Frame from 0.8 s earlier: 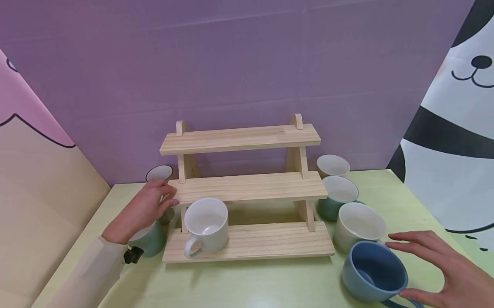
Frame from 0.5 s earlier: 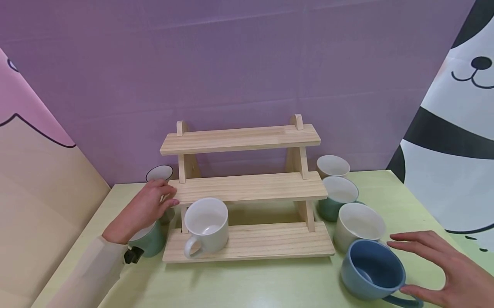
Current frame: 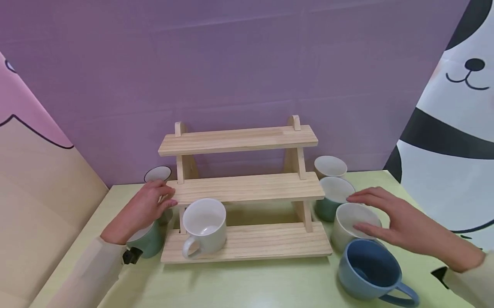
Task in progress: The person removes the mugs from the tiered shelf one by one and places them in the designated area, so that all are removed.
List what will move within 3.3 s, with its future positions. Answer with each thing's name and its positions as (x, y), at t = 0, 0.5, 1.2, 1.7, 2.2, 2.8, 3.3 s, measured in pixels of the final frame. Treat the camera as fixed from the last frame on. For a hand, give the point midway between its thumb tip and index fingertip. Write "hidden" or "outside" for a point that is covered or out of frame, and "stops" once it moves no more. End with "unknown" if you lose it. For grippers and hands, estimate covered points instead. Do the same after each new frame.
white mug: (205, 227) (205, 227) (205, 227) (207, 227) (168, 241) (128, 288) (125, 278)
left hand: (189, 200) (188, 199) (215, 203) (223, 214) (183, 230) (147, 278) (140, 268)
right hand: (356, 213) (318, 186) stops

